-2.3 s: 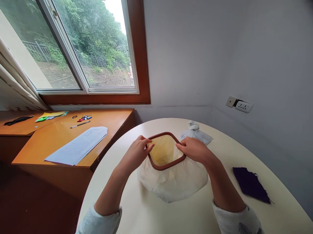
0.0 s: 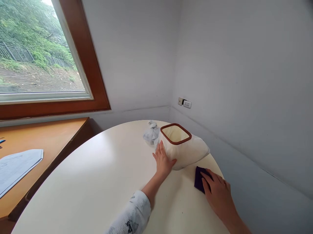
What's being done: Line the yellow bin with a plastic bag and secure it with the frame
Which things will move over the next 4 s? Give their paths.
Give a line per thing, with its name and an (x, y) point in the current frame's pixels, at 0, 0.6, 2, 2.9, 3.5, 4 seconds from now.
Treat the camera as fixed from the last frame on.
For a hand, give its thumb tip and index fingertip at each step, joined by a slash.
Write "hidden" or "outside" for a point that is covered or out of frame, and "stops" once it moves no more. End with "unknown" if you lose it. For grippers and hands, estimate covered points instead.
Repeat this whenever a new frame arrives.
empty white plastic bag: (185, 152) (177, 155) (177, 157) (177, 157) (177, 157) (169, 159)
dark purple cloth: (202, 179) (202, 189) (192, 189) stops
left hand: (174, 160)/(161, 141) (165, 170)/(159, 148) (117, 223)/(122, 191) (118, 222)/(123, 191) (119, 201)/(125, 186) (131, 178)/(129, 184)
right hand: (204, 179)/(201, 172) (195, 164)/(193, 163) (138, 207)/(131, 186) (135, 207)/(131, 187) (139, 197)/(131, 190) (173, 144)/(173, 140)

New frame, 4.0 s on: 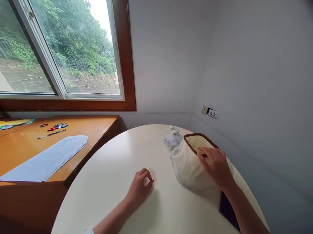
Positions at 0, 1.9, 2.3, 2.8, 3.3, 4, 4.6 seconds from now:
yellow plastic bin: (197, 151) (155, 171) (152, 167) (154, 165) (157, 161) stops
brown square frame: (201, 145) (169, 143) (202, 151) (207, 167) (211, 176) stops
empty white plastic bag: (193, 169) (162, 191) (165, 183) (165, 184) (162, 183) (161, 166) (157, 165)
left hand: (153, 178)/(151, 183) (157, 186)/(137, 157) (153, 184)/(137, 154) (152, 181)/(140, 154) (144, 181)/(141, 152) (141, 152)/(141, 152) (103, 159)/(104, 160)
right hand: (199, 155)/(199, 150) (171, 161)/(171, 163) (196, 159)/(196, 160) (198, 172)/(201, 178) (187, 160)/(179, 162) (183, 144)/(179, 133) (208, 164)/(211, 167)

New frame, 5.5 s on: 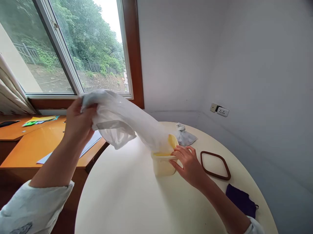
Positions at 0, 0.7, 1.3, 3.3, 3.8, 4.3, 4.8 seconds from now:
yellow plastic bin: (164, 160) (163, 153) (163, 149) (163, 149) (156, 145) stops
empty white plastic bag: (126, 120) (117, 170) (115, 173) (116, 163) stops
left hand: (99, 105)/(93, 98) (101, 173)/(98, 171) (136, 173)/(139, 161) (161, 165)/(153, 152) (154, 161)/(147, 152) (159, 175)/(163, 174) (167, 177)/(169, 162)

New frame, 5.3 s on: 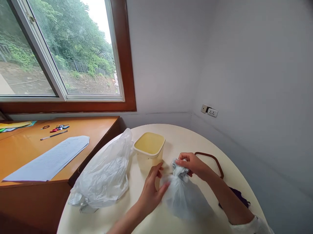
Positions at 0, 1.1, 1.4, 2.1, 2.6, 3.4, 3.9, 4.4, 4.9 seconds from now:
white plastic bag with scraps inside: (185, 194) (168, 198) (169, 200) (171, 196) (167, 196) (178, 197) (176, 205) (177, 201) (178, 213)
left hand: (166, 181)/(164, 165) (161, 175)/(162, 172) (163, 175)/(164, 181) (163, 178)/(164, 180) (163, 179)/(166, 174) (167, 183)/(168, 191) (170, 182)/(171, 183) (157, 178)/(163, 174) (169, 189)/(168, 188)
right hand: (175, 160)/(180, 165) (171, 176)/(170, 167) (173, 173)/(171, 168) (196, 157)/(195, 155) (171, 187)/(170, 179) (182, 163)/(185, 164) (174, 192)/(167, 177) (187, 163)/(188, 174) (177, 179)/(174, 178)

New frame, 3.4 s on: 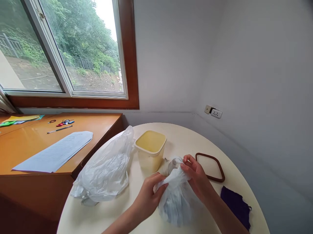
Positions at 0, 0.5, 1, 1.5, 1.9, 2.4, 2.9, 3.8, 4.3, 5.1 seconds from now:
white plastic bag with scraps inside: (177, 197) (175, 202) (174, 197) (175, 206) (175, 200) (177, 205) (177, 200) (174, 207) (179, 202) (179, 186)
left hand: (167, 182)/(167, 190) (170, 182)/(171, 182) (157, 176)/(163, 172) (168, 189)/(167, 187) (142, 188)/(151, 190) (149, 177)/(160, 177) (170, 185)/(179, 179) (172, 187)/(180, 180) (169, 156)/(172, 153) (182, 148)/(180, 145)
right hand: (182, 163)/(186, 164) (174, 191)/(166, 176) (188, 164)/(188, 174) (177, 179)/(174, 178) (191, 169)/(188, 168) (189, 167)/(188, 174) (200, 163)/(207, 175) (191, 158)/(187, 159) (202, 146)/(200, 147) (190, 221)/(202, 222)

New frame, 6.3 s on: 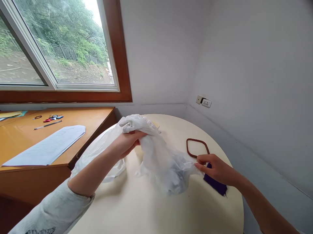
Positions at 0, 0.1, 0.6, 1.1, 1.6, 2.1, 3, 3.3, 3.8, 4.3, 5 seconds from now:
white plastic bag with scraps inside: (163, 159) (163, 158) (144, 105) (141, 115) (138, 120) (143, 126) (142, 115) (140, 115) (138, 134) (148, 126) (143, 123)
left hand: (150, 130)/(151, 128) (153, 123)/(155, 121) (145, 62)/(147, 52) (135, 91)/(137, 87) (137, 101)/(139, 96) unknown
right hand: (197, 163)/(208, 172) (196, 159)/(205, 168) (169, 91)/(172, 101) (156, 105)/(160, 112) (149, 127)/(153, 129) (158, 128)/(154, 132) (159, 104)/(159, 107) (164, 108)/(166, 106) (150, 100)/(147, 104) (164, 96)/(163, 101) (176, 119)/(178, 120)

